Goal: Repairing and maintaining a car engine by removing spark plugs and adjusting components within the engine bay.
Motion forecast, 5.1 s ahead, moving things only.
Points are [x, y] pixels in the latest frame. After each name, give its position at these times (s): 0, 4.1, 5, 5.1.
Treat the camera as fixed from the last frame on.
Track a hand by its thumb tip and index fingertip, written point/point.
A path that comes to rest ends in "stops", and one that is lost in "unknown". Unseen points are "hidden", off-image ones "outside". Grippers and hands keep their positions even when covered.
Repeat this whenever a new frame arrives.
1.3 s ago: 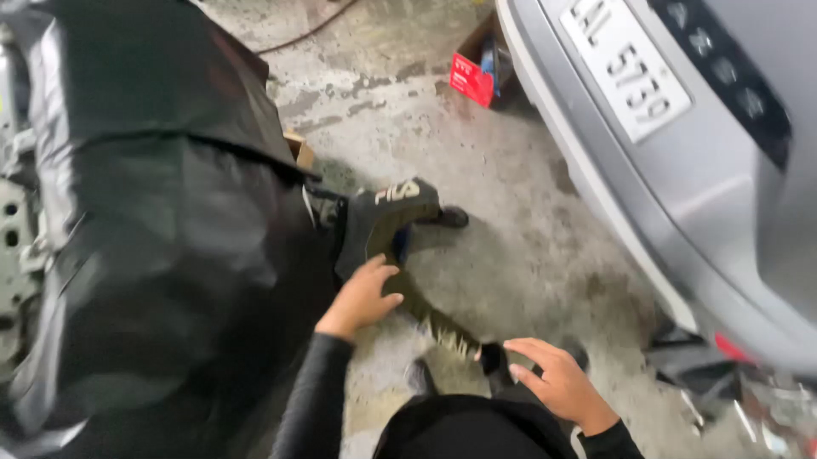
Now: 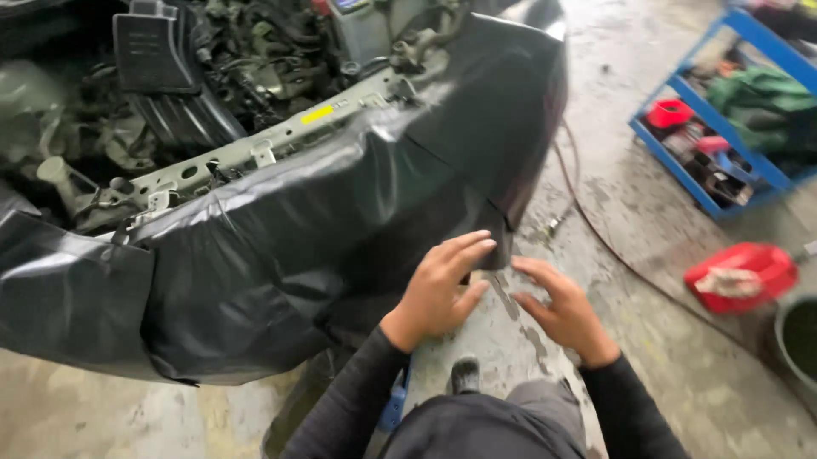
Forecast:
left hand: [486, 293]/[491, 249] outside outside outside
right hand: [516, 296]/[514, 262] outside outside outside

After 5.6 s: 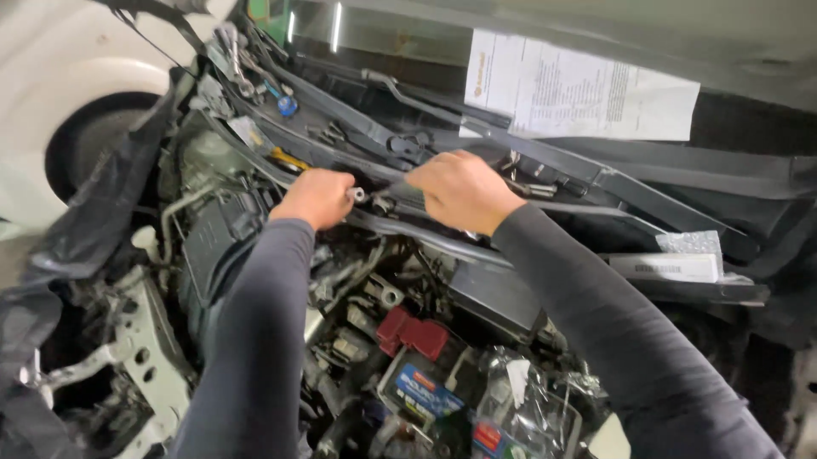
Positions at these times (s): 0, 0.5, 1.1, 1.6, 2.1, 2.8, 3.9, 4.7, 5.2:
green-handled ratchet wrench: [401, 193] [419, 169] [435, 140] [427, 135] [422, 139] [423, 139] [449, 206] [442, 206] [442, 206]
long metal socket with extension: [356, 195] [346, 183] [358, 193] [356, 171] [352, 162] [303, 168] [379, 183] [370, 180] [370, 180]
left hand: [351, 188]/[347, 184] [348, 188]/[343, 173] [358, 196]/[356, 183] [362, 179]/[361, 181] [357, 166]/[351, 176] [304, 145]/[329, 175] [376, 195]/[356, 184] [477, 262]/[497, 234] [494, 295]/[523, 253]
right hand: [431, 193]/[412, 178] [443, 163]/[442, 141] [481, 110]/[475, 123] [476, 117]/[456, 116] [463, 120]/[449, 121] [464, 117]/[462, 127] [467, 222]/[473, 206] [543, 246]/[521, 230] [578, 259]/[569, 253]

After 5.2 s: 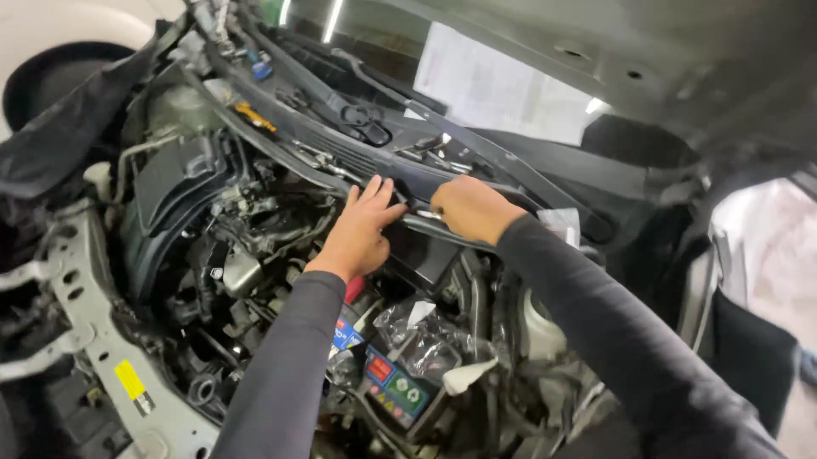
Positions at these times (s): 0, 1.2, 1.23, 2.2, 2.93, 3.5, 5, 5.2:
long metal socket with extension: [310, 156] [310, 156] [310, 156] [310, 156] [310, 156] [310, 156] hidden [349, 175]
long silver bolt: hidden hidden hidden [432, 193] [409, 230] hidden [457, 237] [457, 238]
left hand: [379, 240]/[405, 210] [424, 218]/[432, 206] [431, 210]/[432, 203] [425, 198]/[418, 198] [403, 234]/[399, 231] [456, 218]/[443, 220] [366, 172]/[356, 164] [368, 171]/[354, 165]
right hand: [445, 220]/[441, 216] [474, 180]/[472, 178] [474, 178]/[471, 176] [477, 175]/[483, 180] [470, 218]/[468, 212] [485, 231]/[469, 218] [471, 238]/[461, 228] [472, 239]/[462, 229]

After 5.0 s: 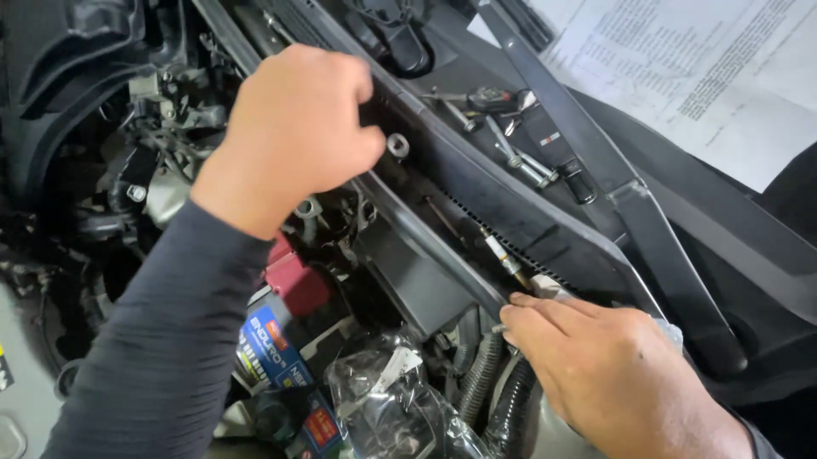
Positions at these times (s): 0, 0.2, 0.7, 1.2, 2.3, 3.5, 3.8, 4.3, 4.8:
long metal socket with extension: hidden [342, 114] [355, 110] [369, 106] [341, 82] [263, 33] stops
long silver bolt: [499, 329] [498, 331] [498, 325] [496, 327] [590, 252] [719, 253] [765, 253] hidden hidden
small white barcode box: [549, 288] [549, 288] [549, 288] [549, 288] [549, 288] [659, 358] [606, 253] [372, 151] [414, 218]
left hand: [368, 132]/[351, 110] [369, 134]/[346, 112] [338, 85]/[328, 82] [389, 121]/[359, 95] [333, 101]/[315, 90] [650, 392]/[643, 342] [619, 309]/[626, 265] [449, 265]/[475, 254] [450, 328]/[466, 316]
right hand: [524, 342]/[512, 316] [526, 345]/[512, 319] [511, 343]/[508, 315] [506, 345]/[506, 321] [593, 240]/[563, 239] outside/[746, 241] outside/[770, 261] [643, 249]/[619, 234] [638, 365]/[589, 323]

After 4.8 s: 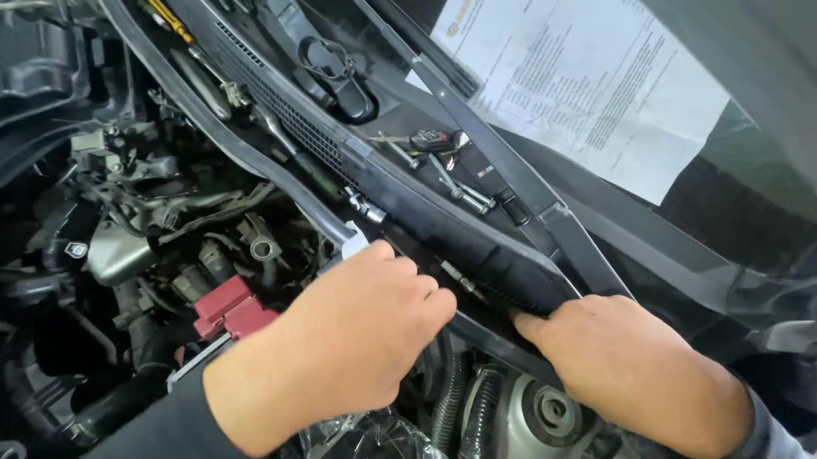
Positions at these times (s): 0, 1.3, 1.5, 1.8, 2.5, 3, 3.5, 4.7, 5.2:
small white barcode box: [357, 245] [428, 346] [436, 327] [426, 250] [503, 282] stops
left hand: [396, 348]/[410, 334] [510, 429]/[500, 382] [513, 416]/[503, 395] [514, 343]/[523, 312] [105, 39]/[104, 16] [233, 82]/[188, 42] [249, 122]/[205, 55] [270, 119]/[235, 94] outside
right hand: [572, 362]/[529, 328] [589, 374]/[543, 335] [585, 362]/[538, 324] [569, 266]/[564, 258] [486, 321]/[462, 287] [479, 321]/[471, 295] [486, 323]/[476, 302] [492, 332]/[481, 307] [509, 283]/[505, 258]

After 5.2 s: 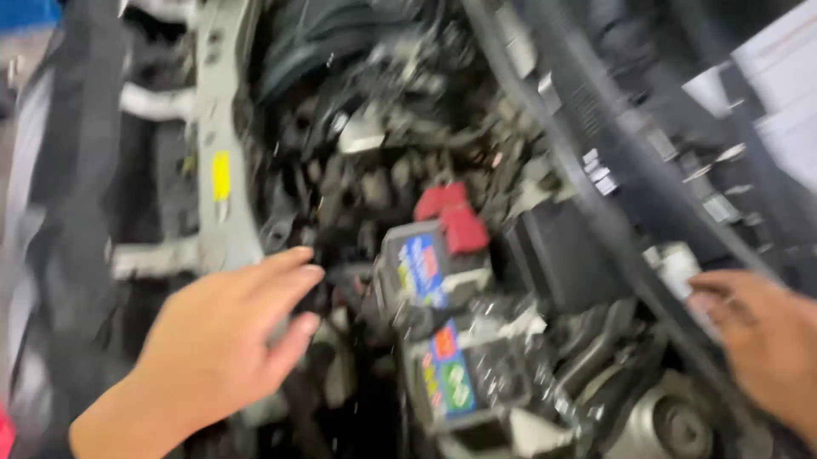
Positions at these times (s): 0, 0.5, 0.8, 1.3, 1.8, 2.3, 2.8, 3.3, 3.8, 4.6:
long silver bolt: hidden hidden hidden hidden [426, 400] [816, 189] [781, 180] [752, 173] [726, 166] hidden
left hand: [313, 327]/[317, 276] [232, 313]/[232, 309] [249, 332]/[255, 331] [361, 318]/[395, 334] [294, 338]/[300, 373] [361, 452]/outside [387, 449]/[400, 456] [479, 443]/[500, 407] outside/[586, 454] outside

